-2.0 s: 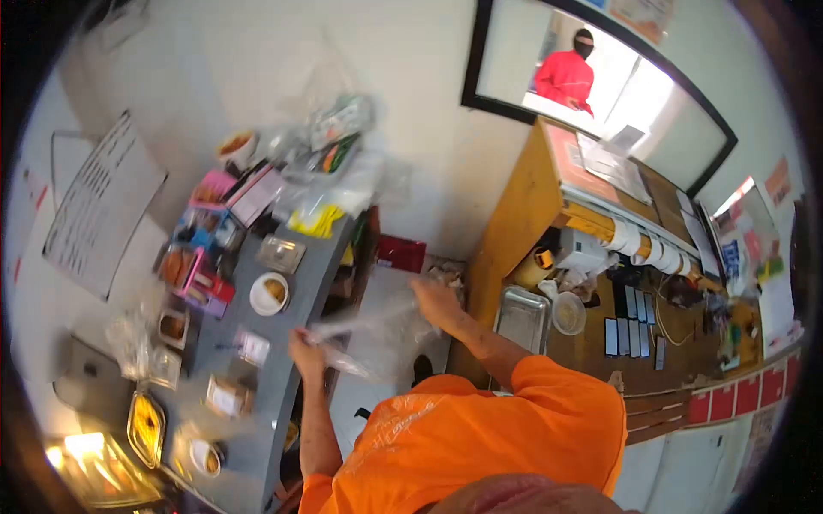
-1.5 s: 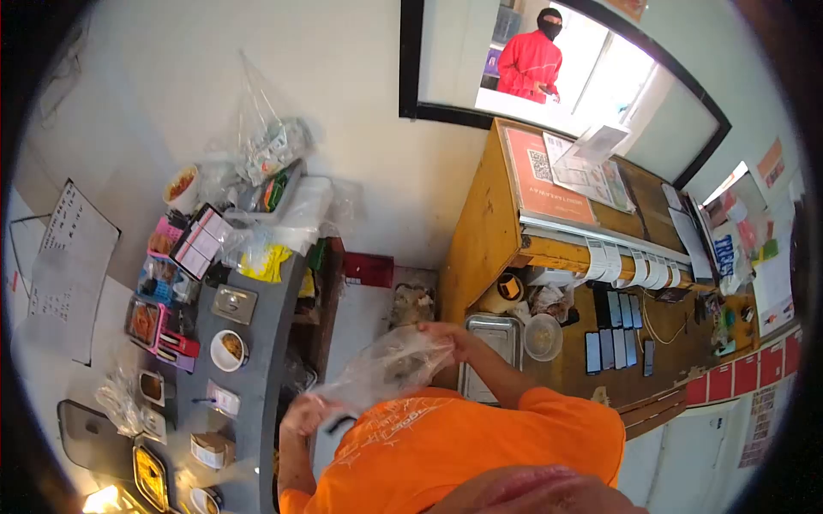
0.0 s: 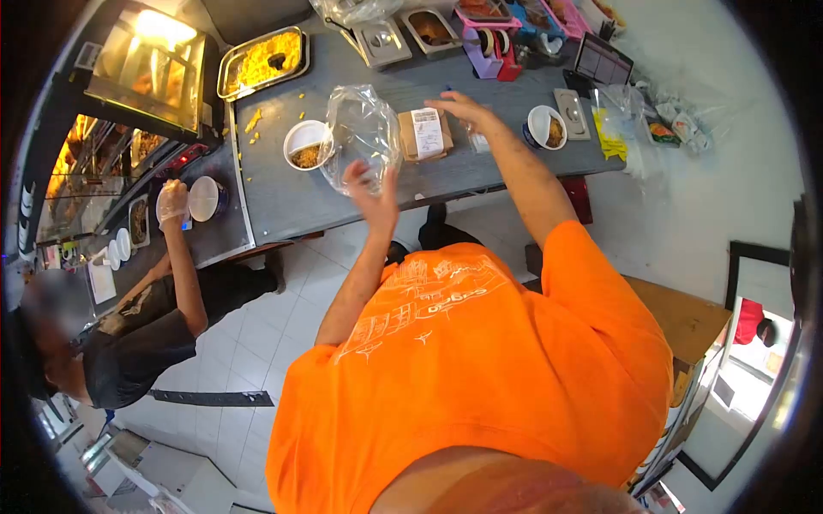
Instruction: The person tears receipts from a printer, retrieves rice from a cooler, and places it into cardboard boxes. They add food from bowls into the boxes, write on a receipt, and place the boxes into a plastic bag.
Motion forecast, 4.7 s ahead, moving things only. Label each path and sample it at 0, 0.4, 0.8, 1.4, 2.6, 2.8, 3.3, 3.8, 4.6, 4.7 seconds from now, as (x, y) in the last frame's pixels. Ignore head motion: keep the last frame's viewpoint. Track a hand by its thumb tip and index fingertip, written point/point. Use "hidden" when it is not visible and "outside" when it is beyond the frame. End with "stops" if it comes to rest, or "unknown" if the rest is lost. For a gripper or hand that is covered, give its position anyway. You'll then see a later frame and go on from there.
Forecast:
clear plastic bag: (361, 137) (374, 139) (374, 139) (374, 139) (374, 139) (374, 139) (374, 139) (374, 139) (369, 125) (370, 117)
brown cardboard box with label: (424, 134) (433, 134) (365, 125) (376, 131) (376, 131) (376, 131) (376, 131) (376, 131) (376, 131) (377, 123)
long white receipt: hidden hidden hidden hidden hidden hidden (540, 117) (438, 126) stops
blue pen: (461, 102) (461, 102) (461, 102) (461, 102) (461, 102) (461, 102) (461, 102) (457, 88) (445, 119) (445, 119)
left hand: (388, 167)/(356, 159) (414, 112)/(425, 127) (347, 102)/(360, 116) (405, 83)/(390, 67) (648, 212)/(646, 202) (681, 246)/(694, 219) (536, 158)/(529, 136) (445, 145)/(438, 158) (357, 172)/(363, 177) (351, 172)/(353, 178)
right hand: (427, 104)/(444, 100) (441, 105)/(428, 123) (374, 90)/(368, 99) (738, 234)/(732, 208) (738, 317)/(737, 313) (736, 290)/(736, 285) (545, 93)/(537, 77) (456, 94)/(463, 87) (361, 69)/(359, 71) (368, 55)/(364, 55)

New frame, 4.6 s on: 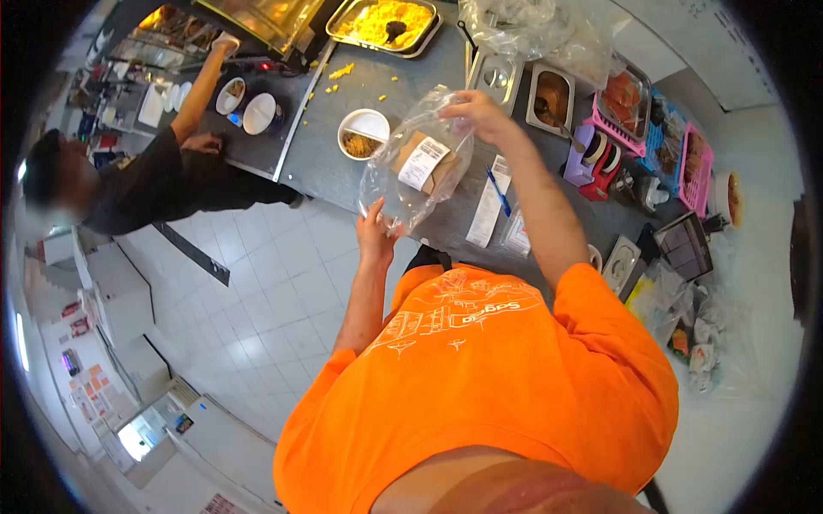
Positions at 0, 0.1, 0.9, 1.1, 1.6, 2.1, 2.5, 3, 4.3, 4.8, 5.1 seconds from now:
clear plastic bag: (417, 162) (418, 159) (411, 163) (411, 163) (411, 163) (411, 163) (411, 163) (411, 163) (401, 155) (426, 153) (425, 147)
small white plastic packet: hidden hidden hidden (653, 189) (673, 195) (657, 194) (661, 193) (704, 200) hidden hidden hidden
left hand: (376, 199)/(381, 203) (363, 202)/(364, 205) (561, 218)/(543, 195) (623, 221)/(620, 200) (642, 225)/(646, 216) (633, 246)/(633, 233) (626, 254)/(620, 241) (653, 248)/(647, 225) (331, 198)/(332, 173) (354, 163)/(364, 129) (397, 131)/(399, 119)
right hand: (441, 108)/(442, 105) (453, 101)/(454, 95) (653, 187)/(655, 189) (657, 185)/(662, 188) (686, 188)/(688, 188) (669, 194)/(666, 191) (671, 196)/(673, 194) (708, 213)/(705, 207) (388, 197)/(384, 194) (496, 128)/(495, 86) (397, 160)/(408, 121)

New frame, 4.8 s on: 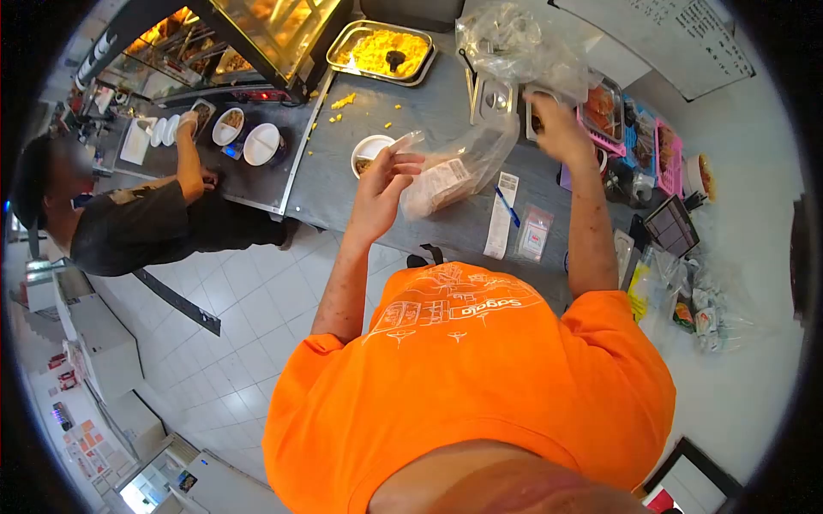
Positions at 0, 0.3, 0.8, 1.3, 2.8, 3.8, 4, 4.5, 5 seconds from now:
clear plastic bag: (457, 170) (454, 165) (464, 163) (545, 172) (471, 218) (464, 241) (458, 231) (449, 217) (442, 216)
brown cardboard box with label: (444, 184) (444, 193) (469, 168) (526, 189) (467, 225) (458, 231) (459, 232) (463, 222) (457, 221)
left hand: (408, 176)/(413, 144) (445, 145)/(445, 135) (443, 139)/(451, 132) (542, 98)/(526, 101) (476, 227)/(460, 227) (450, 241)/(465, 230) (453, 241)/(458, 233) (454, 233)/(457, 233) (455, 229)/(459, 227)
right hand: (516, 143)/(513, 106) (426, 179)/(430, 143) (431, 190)/(435, 157) (596, 239)/(620, 211) (604, 175)/(603, 173) (477, 229)/(473, 226) (478, 228)/(473, 225) (468, 248)/(466, 240) (471, 232)/(472, 215)

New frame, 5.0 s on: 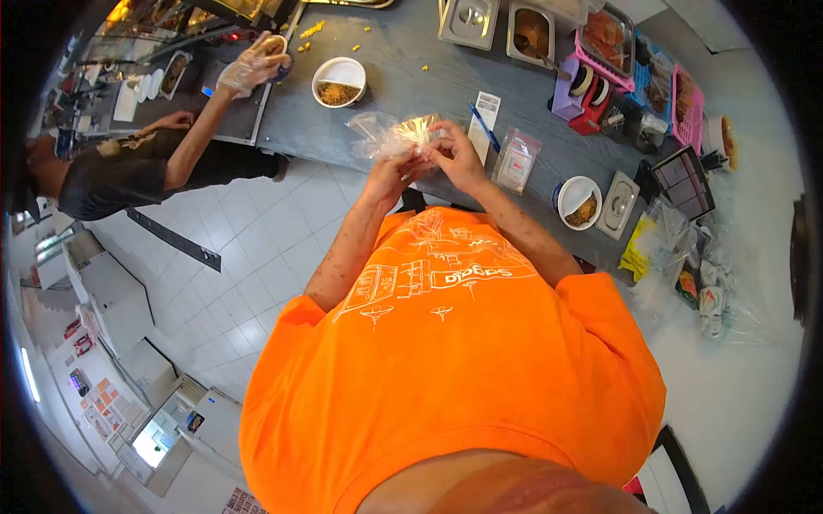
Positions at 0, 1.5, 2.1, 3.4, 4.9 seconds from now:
clear plastic bag: (399, 135) (402, 115) stops
long white receipt: (482, 127) (478, 135) (509, 149) (476, 143) (410, 138)
left hand: (410, 148)/(418, 146) (413, 159)/(404, 157) (526, 158)/(523, 119) (477, 155)/(479, 119) (419, 176)/(428, 176)
right hand: (427, 152)/(429, 133) (472, 160)/(492, 161) (598, 119)/(593, 120) (496, 92)/(482, 93) (591, 140)/(591, 137)

